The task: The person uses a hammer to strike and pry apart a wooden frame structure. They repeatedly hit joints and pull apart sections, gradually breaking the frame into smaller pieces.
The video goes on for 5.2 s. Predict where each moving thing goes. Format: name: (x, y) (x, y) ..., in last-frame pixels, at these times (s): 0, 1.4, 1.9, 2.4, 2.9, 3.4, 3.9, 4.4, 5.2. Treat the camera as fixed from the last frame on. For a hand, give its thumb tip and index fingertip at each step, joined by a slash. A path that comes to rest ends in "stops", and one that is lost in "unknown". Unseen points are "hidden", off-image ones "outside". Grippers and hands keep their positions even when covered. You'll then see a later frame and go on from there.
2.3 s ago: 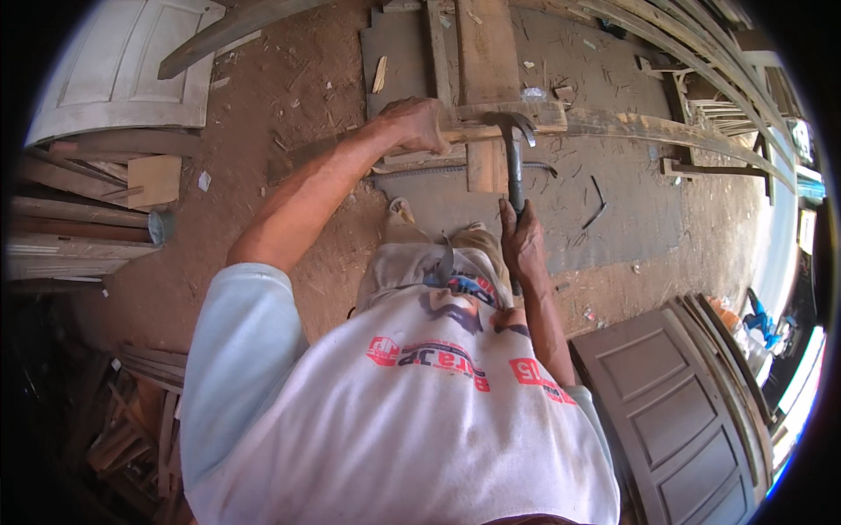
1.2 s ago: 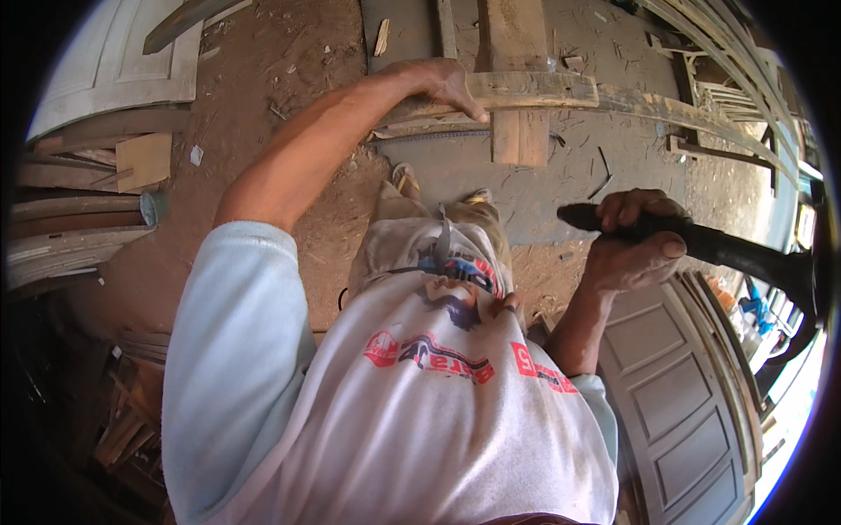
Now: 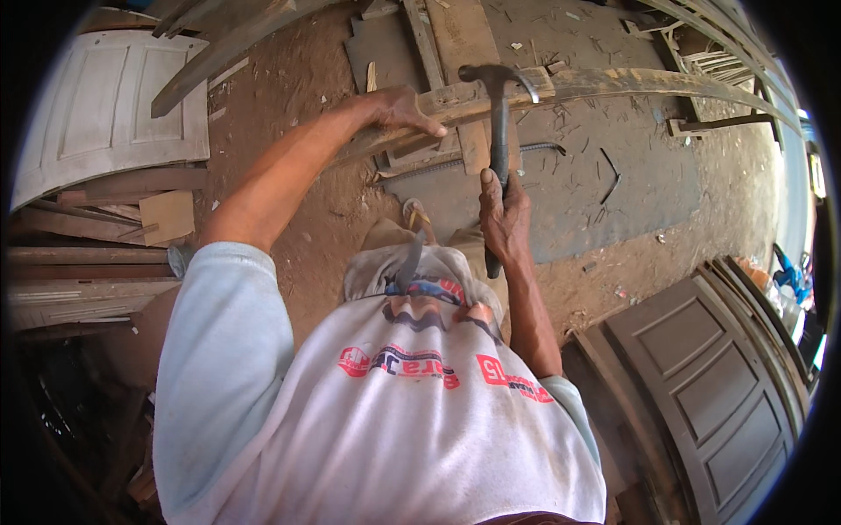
claw hammer with black handle: (499, 147) (554, 109) (519, 137) (539, 116) (537, 121) (533, 117) (535, 131) (591, 106) (590, 94)
long wooden beam: (598, 83) (599, 73) (581, 75) (592, 77) (590, 78) (589, 74) (602, 77) (582, 80) (584, 76)
short flat wooden plank: (440, 105) (448, 109) (442, 107) (442, 108) (445, 110) (446, 108) (430, 122) stops
left hand: (438, 142)/(410, 125) (450, 140)/(418, 131) (451, 140)/(411, 132) (446, 145)/(407, 133) (444, 144)/(417, 134) (441, 149)/(416, 135) (416, 160)/(391, 144) (415, 109)/(391, 135) (410, 103)/(387, 132)
right hand: (485, 172)/(486, 188) (556, 135)/(551, 178) (517, 154)/(521, 189) (532, 141)/(531, 174) (536, 136)/(543, 179) (529, 129)/(537, 173) (516, 166)/(528, 194) (544, 150)/(538, 166) (558, 128)/(557, 147)

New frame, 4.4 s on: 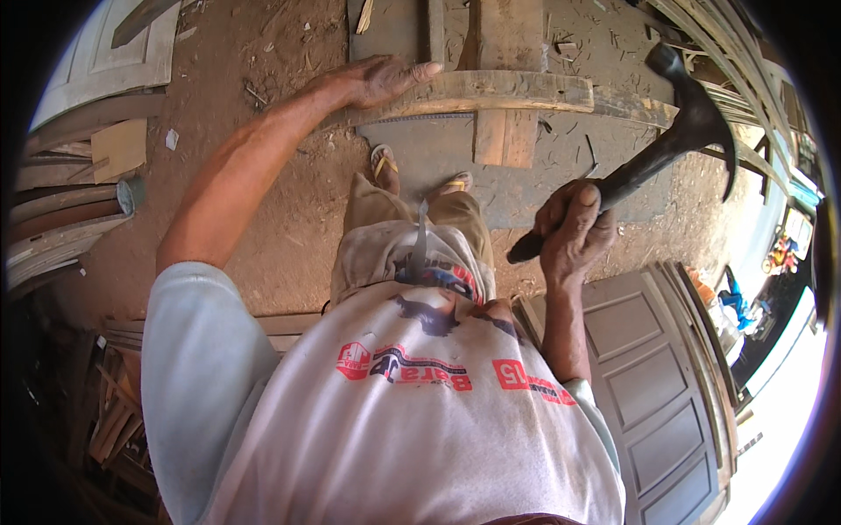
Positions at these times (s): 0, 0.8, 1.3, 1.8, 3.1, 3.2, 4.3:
claw hammer with black handle: (644, 164) (650, 154) (729, 163) (776, 228) (511, 156) (507, 155) (585, 141)
short flat wooden plank: (440, 89) (442, 87) (445, 87) (439, 89) (421, 102) (421, 102) (422, 90)
left hand: (437, 76)/(392, 90) (434, 68)/(390, 87) (442, 69)/(414, 74) (443, 69)/(391, 95) (450, 75)/(400, 89) (453, 77)/(399, 92) (446, 50)/(391, 78)
right hand: (586, 188)/(567, 192) (610, 177)/(592, 182) (669, 188)/(649, 178) (732, 217)/(693, 199) (502, 173)/(507, 182) (493, 173)/(499, 184) (536, 185)/(533, 183)

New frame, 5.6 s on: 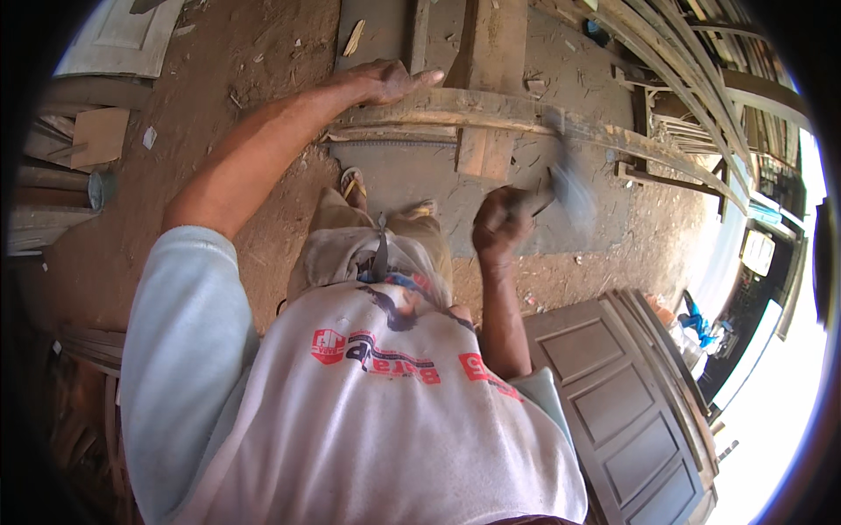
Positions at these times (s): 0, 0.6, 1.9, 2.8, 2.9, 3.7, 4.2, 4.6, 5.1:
claw hammer with black handle: (545, 194) (464, 161) (504, 205) (574, 110) (570, 75) outside (528, 22) (537, 67) (541, 81)
long wooden beam: (598, 135) (611, 140) (588, 117) (543, 77) (531, 74) (484, 76) (542, 82) (536, 105) (540, 91)
short flat wooden plank: (414, 105) (417, 101) (431, 59) (315, 89) (315, 90) (385, 105) (363, 91) (371, 83) (386, 66)
left hand: (438, 76)/(388, 91) (378, 114)/(420, 83) (398, 103)/(411, 48) (411, 73)/(399, 80) (410, 77)/(396, 80) (452, 51)/(444, 55) (438, 54)/(406, 34) (362, 100)/(357, 115) (349, 79)/(349, 66)
right hand: (498, 193)/(496, 192) (452, 176)/(458, 191) (520, 207)/(505, 185) (596, 78)/(594, 80) (577, 36)/(575, 42) (383, 16)/(396, 3) outside (546, 7)/(537, 13) (545, 30)/(541, 43)

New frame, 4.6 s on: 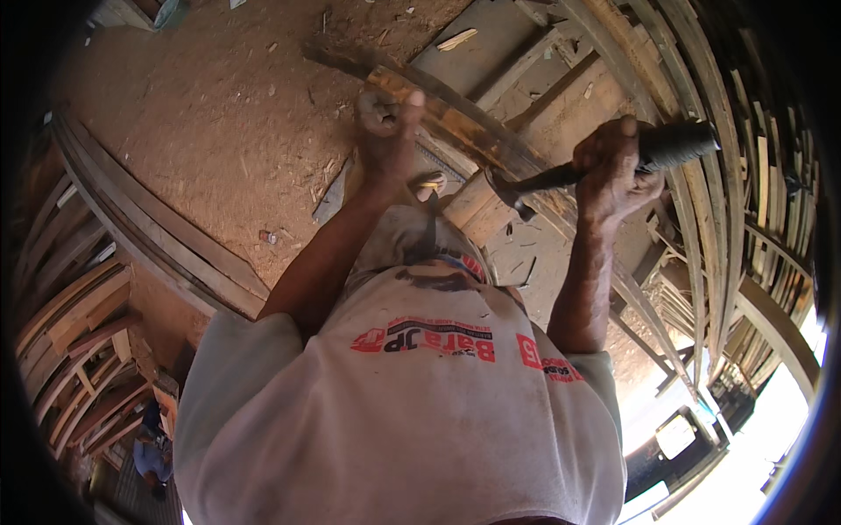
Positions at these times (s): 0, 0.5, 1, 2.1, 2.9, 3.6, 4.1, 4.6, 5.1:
claw hammer with black handle: (578, 171) (575, 184) (692, 253) (648, 103) (509, 16) (543, 27) (646, 109) (640, 223) (572, 238)
long wooden beam: (552, 203) (567, 191) (585, 207) (577, 155) (575, 153) (573, 154) (579, 158) (586, 167) (614, 192)
short flat wooden plank: (427, 85) (454, 79) (460, 71) (387, 2) hidden hidden (403, 21) (384, 1) (381, 2)
left hand: (407, 95)/(397, 105) (413, 69)/(425, 58) (434, 45)/(424, 47) (472, 12)/(425, 34) (487, 20)/(441, 18) (480, 16)/(437, 27) (480, 13)/(433, 35) (465, 15)/(421, 28) (464, 18)/(436, 29)
right hand: (628, 123)/(616, 123) (612, 143)/(601, 152) (760, 263)/(749, 261) (672, 51)/(669, 67) outside outside/(531, 5) (708, 87)/(682, 88) (673, 284)/(658, 236) (603, 288)/(578, 257)

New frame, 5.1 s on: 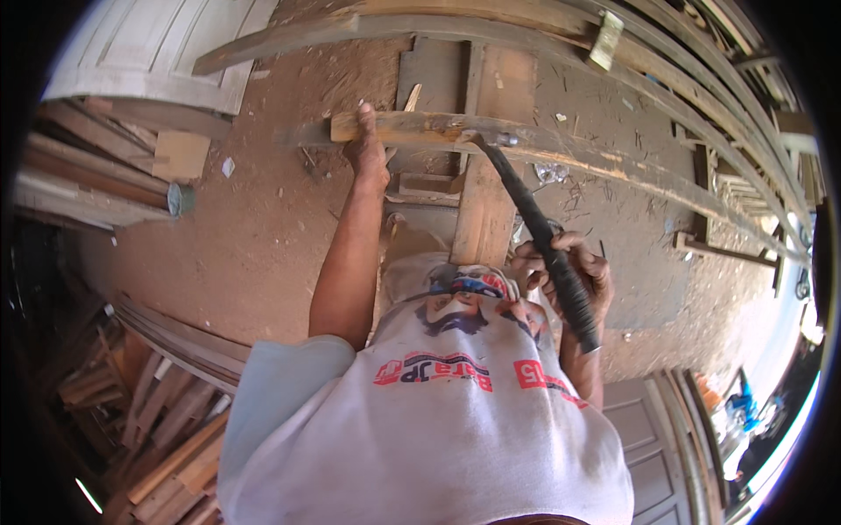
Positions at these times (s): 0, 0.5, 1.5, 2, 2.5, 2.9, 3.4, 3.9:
claw hammer with black handle: (536, 226) (482, 236) (391, 325) (289, 347) (175, 359) (242, 261) (253, 256) (116, 362)
long wooden beam: (572, 152) (552, 148) (454, 197) (416, 197) (424, 188) (413, 188) (450, 188) (417, 198)
short flat wooden plank: (313, 133) (314, 128) (296, 198) (278, 195) (302, 203) (306, 206) (321, 215) (319, 222)
left hand: (369, 106)/(368, 121) (377, 151)/(360, 147) (300, 193)/(331, 161) (313, 203)/(345, 167) (349, 208)/(386, 170) (345, 210)/(362, 196) (367, 214)/(389, 193) (354, 218)/(385, 192)
right hand: (593, 251)/(553, 238) (468, 258)/(490, 236) (365, 333)/(394, 324) (252, 352)/(286, 331) (175, 303)/(200, 286) (224, 260)/(225, 263) (239, 248)/(238, 254) (129, 332)/(157, 321)

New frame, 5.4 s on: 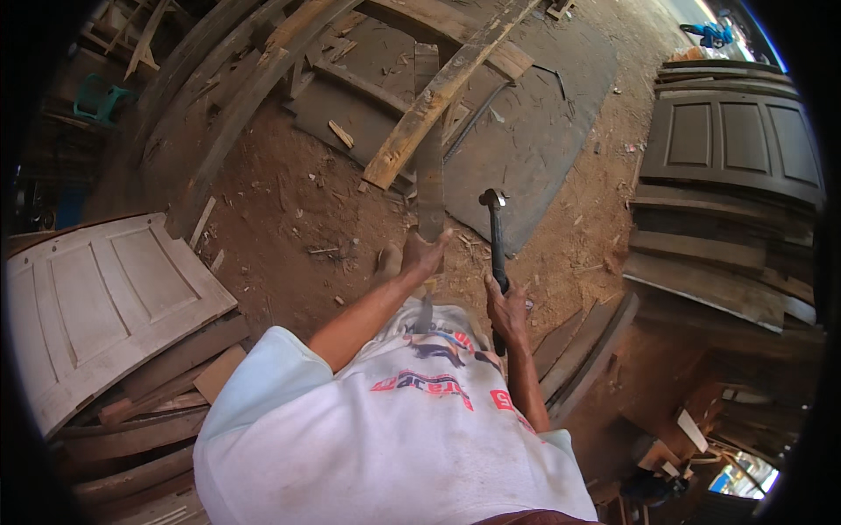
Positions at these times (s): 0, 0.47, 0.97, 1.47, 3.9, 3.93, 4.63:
claw hammer with black handle: (497, 256) (494, 200) (504, 166) (514, 193) (506, 25) outside (498, 81)
long wooden beam: (480, 46) (480, 46) (489, 41) (486, 52) (465, 26) (463, 24) (476, 15)
left hand: (451, 234)/(430, 229) (447, 212)/(424, 176) (401, 168)/(381, 149) (410, 164)/(390, 143) (366, 166)/(345, 146) (368, 169)/(346, 148) (361, 190)/(346, 174)
right hand: (490, 277)/(494, 293) (489, 226)/(497, 232) (511, 189)/(517, 194) (512, 208)/(523, 214) (496, 74)/(498, 88) (507, 47)/(504, 61) (516, 105)/(524, 115)

